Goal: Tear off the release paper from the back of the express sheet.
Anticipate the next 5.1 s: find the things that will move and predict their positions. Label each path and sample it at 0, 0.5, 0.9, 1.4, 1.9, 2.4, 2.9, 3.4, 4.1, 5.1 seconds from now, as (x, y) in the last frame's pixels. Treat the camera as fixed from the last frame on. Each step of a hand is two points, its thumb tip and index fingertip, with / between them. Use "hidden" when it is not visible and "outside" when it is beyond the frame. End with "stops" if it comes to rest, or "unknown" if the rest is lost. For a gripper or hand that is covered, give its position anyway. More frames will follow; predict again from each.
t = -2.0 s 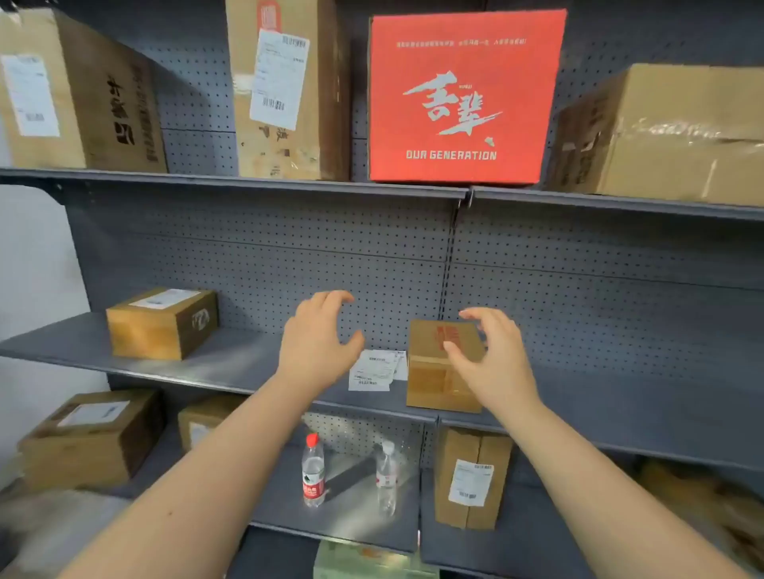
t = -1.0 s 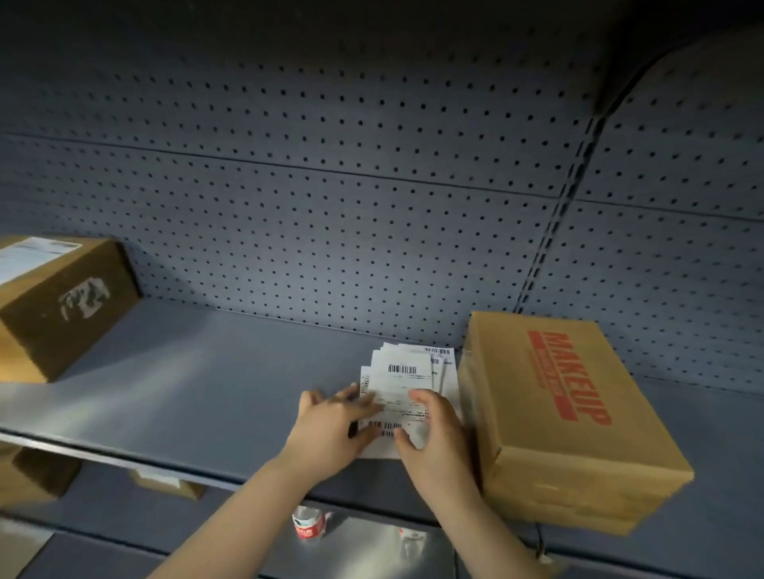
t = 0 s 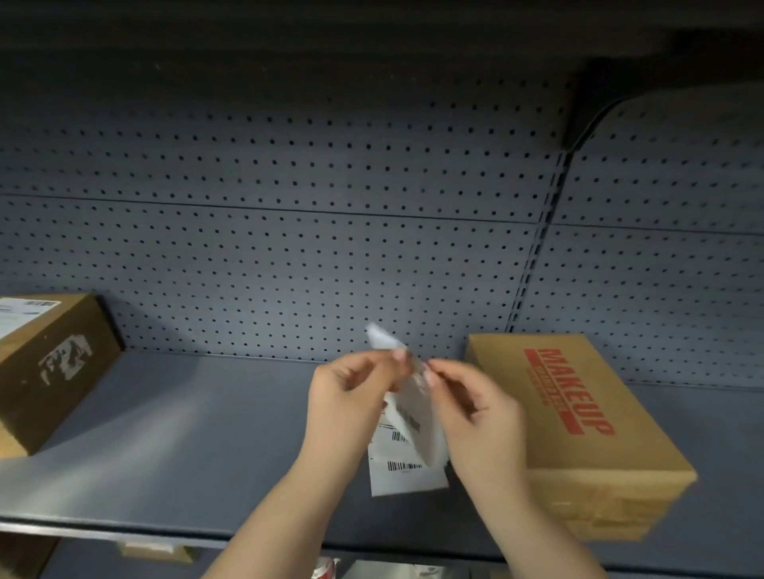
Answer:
white express sheet with barcodes: (409, 404) (454, 439) (454, 445) (421, 389) (424, 368) (420, 363) (431, 365) (450, 377) (453, 385) (456, 340)
left hand: (401, 349)/(412, 364) (374, 370)/(385, 385) (369, 392)/(382, 404) (401, 361)/(410, 363) (400, 332)/(414, 334) (404, 326)/(424, 325) (419, 330)/(438, 328) (444, 340)/(463, 343) (443, 345)/(464, 348) (388, 364)/(398, 368)
right hand: (424, 382)/(421, 365) (476, 365)/(467, 358) (462, 364)/(453, 358) (410, 368)/(407, 358) (417, 332)/(409, 328) (421, 321)/(415, 314) (433, 328)/(431, 325) (457, 341)/(451, 336) (456, 345)/(453, 338) (502, 320)/(496, 322)

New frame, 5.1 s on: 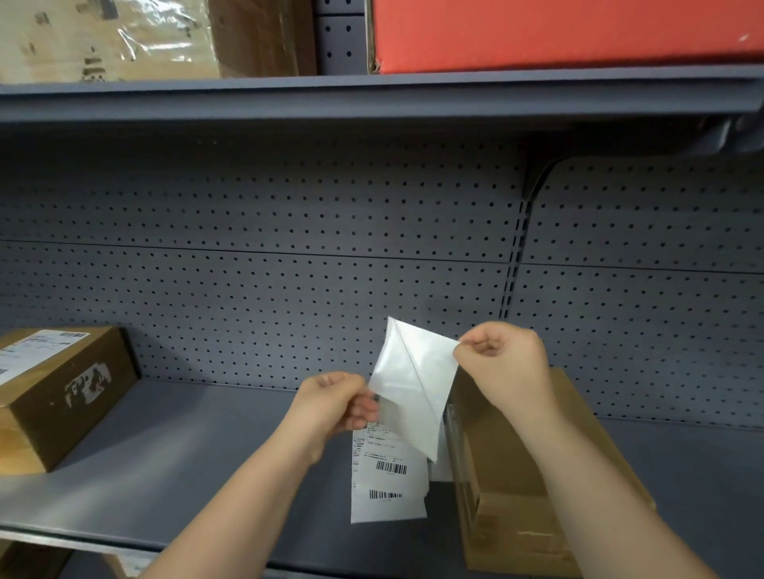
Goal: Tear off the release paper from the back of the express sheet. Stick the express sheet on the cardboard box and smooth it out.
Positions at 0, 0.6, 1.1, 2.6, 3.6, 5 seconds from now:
white express sheet with barcodes: (430, 370) (465, 363) (424, 334) (530, 400) (524, 414) (524, 413)
translucent white release paper: (398, 384) (350, 441) (316, 431) stops
left hand: (364, 391)/(372, 395) (324, 412)/(317, 420) (443, 372)/(420, 326) (507, 367)/(484, 331) (500, 391)/(478, 350) (472, 362)/(471, 367)
right hand: (462, 351)/(456, 353) (497, 326)/(482, 324) (449, 323)/(440, 319) (551, 384)/(560, 400) (540, 402)/(559, 412) (534, 371)/(544, 370)

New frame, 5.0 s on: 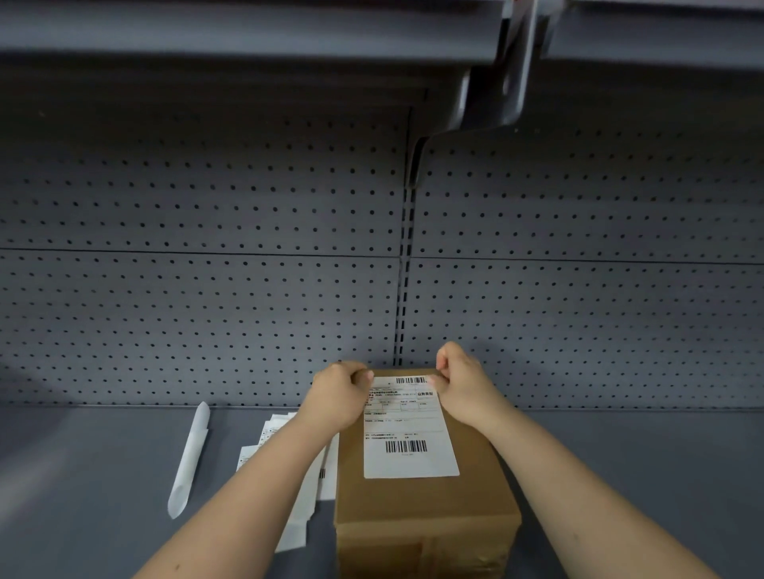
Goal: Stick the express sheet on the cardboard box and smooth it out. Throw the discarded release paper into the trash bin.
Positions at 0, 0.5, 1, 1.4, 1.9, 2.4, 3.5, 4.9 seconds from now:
translucent white release paper: (189, 460) (189, 460) (189, 460) (189, 460) (189, 460) (189, 460) (184, 463) (483, 407)
left hand: (364, 366)/(367, 371) (378, 363)/(379, 374) (411, 419)/(368, 373) (353, 411)/(341, 372) (395, 443)/(369, 398) (353, 431)/(358, 397) (141, 474)/(143, 425) (430, 451)/(474, 439)
right hand: (428, 372)/(437, 371) (420, 361)/(437, 359) (407, 418)/(453, 390) (444, 404)/(458, 405) (412, 451)/(446, 431) (452, 436)/(456, 433) (211, 471)/(222, 439) (521, 442)/(521, 409)

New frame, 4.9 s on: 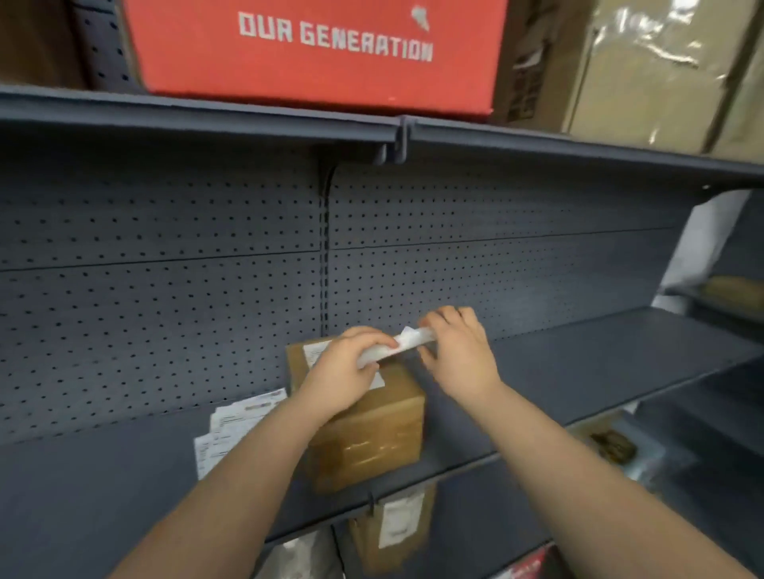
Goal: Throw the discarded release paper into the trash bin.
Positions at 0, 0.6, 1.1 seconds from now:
translucent white release paper: (398, 344) (751, 427) (743, 514)
left hand: (373, 365)/(398, 347) (734, 431)/(759, 413) (734, 504)/(755, 491)
right hand: (425, 346)/(422, 327) outside outside

